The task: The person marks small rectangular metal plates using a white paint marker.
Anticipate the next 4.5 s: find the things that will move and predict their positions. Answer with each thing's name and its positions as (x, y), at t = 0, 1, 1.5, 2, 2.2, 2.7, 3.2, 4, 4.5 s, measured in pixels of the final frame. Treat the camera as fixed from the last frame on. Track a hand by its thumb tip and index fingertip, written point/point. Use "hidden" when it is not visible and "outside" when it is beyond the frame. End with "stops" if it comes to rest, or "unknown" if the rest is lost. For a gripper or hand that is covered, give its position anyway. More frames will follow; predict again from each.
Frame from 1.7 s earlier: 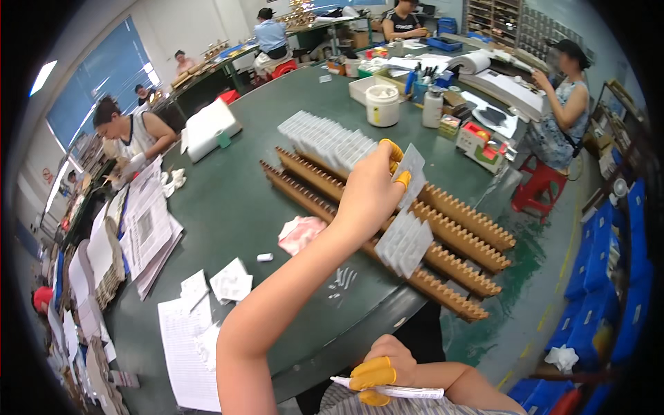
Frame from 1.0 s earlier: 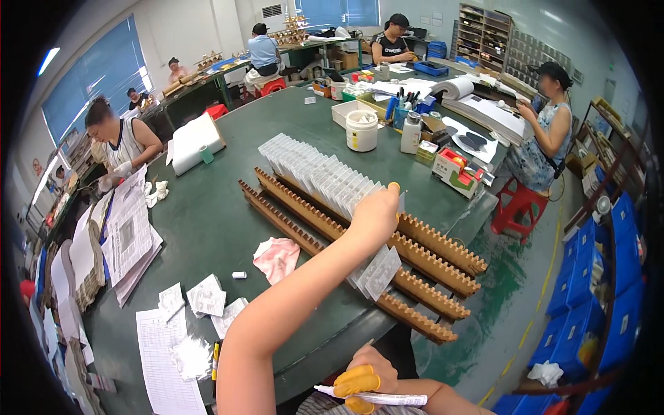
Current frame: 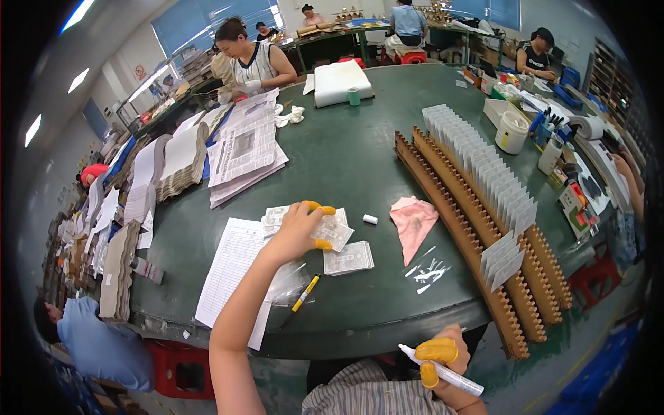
white paint marker: (442, 371) (425, 327) (437, 328) (437, 331) (453, 323) (442, 335) (433, 352) (458, 355) (458, 357)
small rectangular metal plate: (330, 229) (383, 322) (381, 334) (374, 332) (394, 324) (386, 326) (381, 335) (383, 343) (373, 344)
clear plastic sleeve: hidden (382, 322) (373, 333) (312, 328) (278, 282) (273, 280) hidden hidden hidden
left hand: (326, 244)/(329, 214) (366, 329)/(362, 317) (352, 339)/(356, 309) (315, 320)/(320, 295) (275, 281)/(272, 264) (339, 326)/(322, 295) (362, 342)/(361, 330) (373, 354)/(375, 343) (363, 340)/(361, 331)
right hand: (412, 361)/(418, 351) (405, 325)/(411, 314) (405, 328)/(409, 318) (410, 326)/(412, 316) (428, 317)/(434, 312) (413, 325)/(419, 322) (408, 337)/(411, 326) (441, 347)/(431, 339) (459, 356)/(439, 347)

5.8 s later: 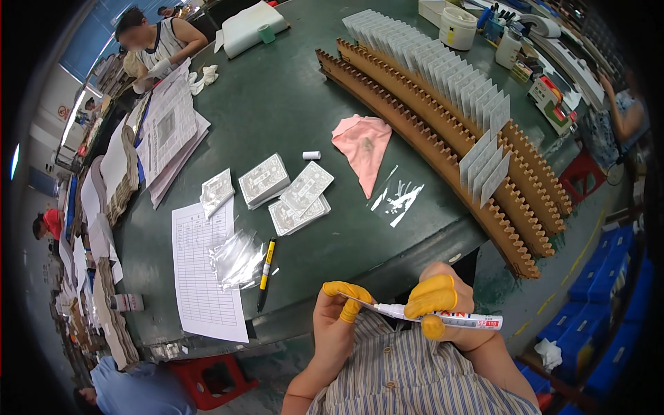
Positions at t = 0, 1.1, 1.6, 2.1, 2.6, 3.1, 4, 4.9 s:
white paint marker: (440, 316) (425, 322) (426, 321) (437, 303) (432, 305) (419, 303) stops
small rectangular metal plate: hidden (338, 295) (321, 277) (342, 275) (332, 278) stops
right hand: (407, 321)/(409, 306) (387, 316)/(393, 311) (393, 320)/(396, 311) (415, 309)/(413, 289) (398, 307)/(404, 294) (388, 310)/(393, 291) (389, 306)/(393, 288) (389, 309)/(389, 294)

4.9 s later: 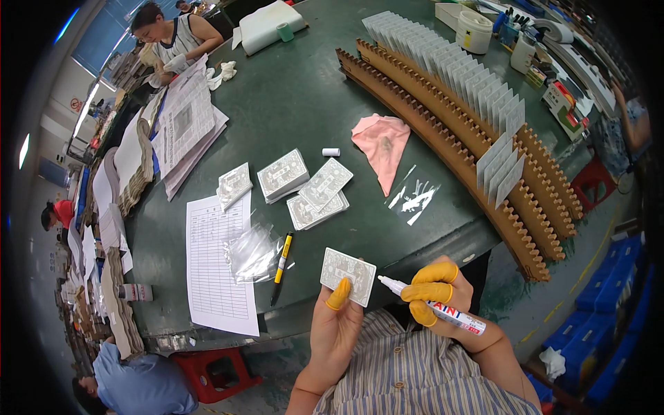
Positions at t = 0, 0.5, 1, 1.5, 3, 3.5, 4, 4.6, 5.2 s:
white paint marker: (433, 304) (431, 304) (439, 289) (438, 273) (436, 262) (440, 260) (444, 252) (442, 270) (422, 259)
small rectangular metal plate: (349, 276) (350, 278) (341, 277) (327, 255) hidden (349, 43) stops
small rectangular metal plate: (325, 184) (325, 184) (325, 184) (325, 184) (325, 184) (325, 184) (326, 193) (339, 253) (362, 275)
clear plastic sleeve: hidden hidden hidden hidden hidden hidden (325, 194) (339, 258) (358, 279)
left hand: (337, 284)/(343, 263) (340, 286)/(344, 264) (330, 283)/(342, 265) (317, 258)/(325, 238) (342, 40)/(339, 31) (316, 133)/(315, 119) (319, 229)/(318, 213) (323, 288)/(326, 281) (338, 305)/(343, 293)
right hand: (404, 305)/(405, 290) (404, 302)/(403, 290) (411, 287)/(412, 274) (418, 267)/(417, 257) (412, 252)/(415, 247) (418, 250)/(419, 246) (428, 247)/(431, 230) (448, 275)/(418, 222) (393, 263)/(400, 248)

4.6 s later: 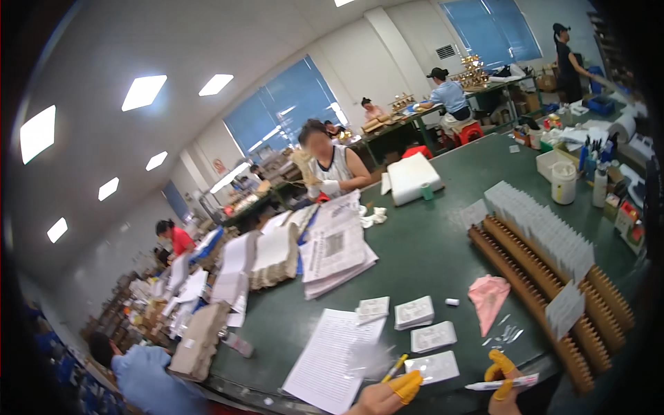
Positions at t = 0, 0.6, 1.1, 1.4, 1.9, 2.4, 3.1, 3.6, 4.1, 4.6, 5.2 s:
white paint marker: (503, 383) (491, 376) (508, 367) (502, 371) (505, 375) (517, 372) (534, 366) (516, 379) (513, 381) (518, 382) (524, 377)
small rectangular metal plate: (433, 367) (445, 387) (470, 379) (463, 387) (468, 387) (478, 375) (470, 399) (467, 406) (463, 408) (465, 405) (455, 395)
clear plastic sleeve: (433, 367) (441, 385) (459, 378) (453, 385) (455, 386) (365, 353) (365, 355) hidden hidden hidden hidden
left hand: (412, 388)/(418, 382) (419, 402)/(426, 393) (442, 396)/(433, 384) (438, 395)/(427, 377) (437, 394)/(431, 374) (372, 366)/(371, 355) (454, 398)/(451, 391) (468, 406)/(470, 395) (467, 407)/(468, 396) (459, 404)/(459, 395) (436, 394)/(431, 388)
right hand: (505, 383)/(494, 350) (469, 378)/(477, 369) (488, 373)/(509, 353) (481, 378)/(498, 359) (478, 383)/(500, 362) (489, 372)/(511, 362) (528, 366)/(527, 352) (487, 388)/(488, 385) (482, 389)/(485, 386) (489, 386)/(493, 385) (506, 378)/(511, 369)

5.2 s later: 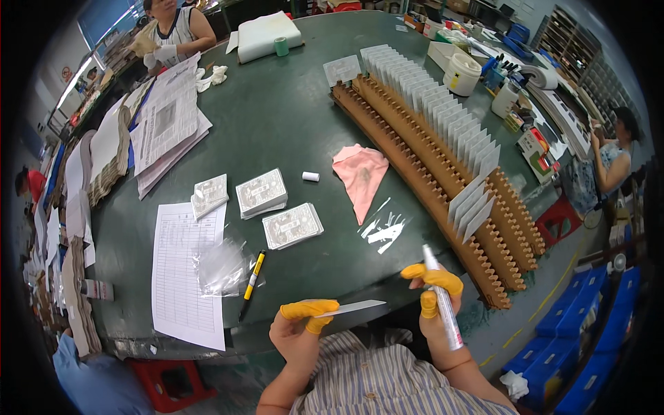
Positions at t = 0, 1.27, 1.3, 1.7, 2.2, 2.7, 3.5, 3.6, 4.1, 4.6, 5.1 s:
white paint marker: (442, 297) (451, 319) (451, 319) (444, 311) (446, 287) (445, 285) (462, 308) (461, 307) (457, 306) (443, 298) (421, 308)
small rectangular metal plate: (350, 308) (368, 321) (368, 321) (369, 320) (353, 317) (359, 309) (346, 321) (342, 321) (302, 300) (279, 269) (330, 59)
left hand: (328, 313)/(318, 306) (365, 328)/(365, 316) (365, 328)/(365, 316) (365, 328)/(363, 317) (350, 316)/(340, 306) (354, 305)/(345, 294) (343, 321)/(323, 313) (335, 320)/(317, 311) (297, 297)/(296, 291) (256, 251)/(268, 241) (332, 54)/(323, 43)
right hand: (420, 298)/(421, 282) (402, 323)/(407, 317) (401, 324)/(406, 317) (394, 321)/(401, 311) (407, 285)/(414, 278) (418, 283)/(418, 275) (435, 309)/(428, 303) (434, 307)/(427, 301) (421, 306)/(424, 298) (415, 297)/(413, 285) (390, 296)/(394, 291)

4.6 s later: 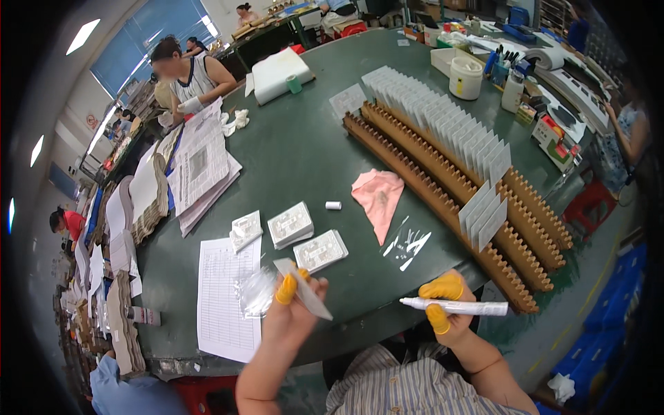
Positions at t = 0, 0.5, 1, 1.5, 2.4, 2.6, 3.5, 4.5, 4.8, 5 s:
white paint marker: (455, 306) (440, 318) (446, 304) (444, 300) (422, 288) (398, 294) (408, 312) (420, 343) (429, 339) (429, 342)
small rectangular metal plate: (303, 289) (326, 99) (357, 100) (352, 104) stops
small rectangular metal plate: (319, 251) (319, 251) (319, 251) (319, 251) (313, 255) (344, 293) (351, 311) (361, 340) (368, 342) (372, 341)
clear plastic sleeve: hidden hidden hidden hidden (314, 255) (343, 294) (346, 311) (262, 294) stops
left hand: (281, 276)/(292, 267) (328, 92)/(319, 82) (355, 103)/(350, 92) (345, 87)/(344, 71) (316, 282)/(318, 270) (338, 322)/(344, 309) (311, 320)/(315, 310) (352, 341)/(352, 332) (363, 349)/(365, 337) (363, 350)/(365, 339)
right hand: (425, 307)/(427, 296) (410, 308)/(414, 303) (420, 295)/(426, 292) (422, 293)/(426, 286) (407, 281)/(403, 269) (373, 297)/(379, 280) (374, 307)/(391, 292) (399, 364)/(389, 334) (398, 338)/(398, 336) (392, 342)/(396, 338)

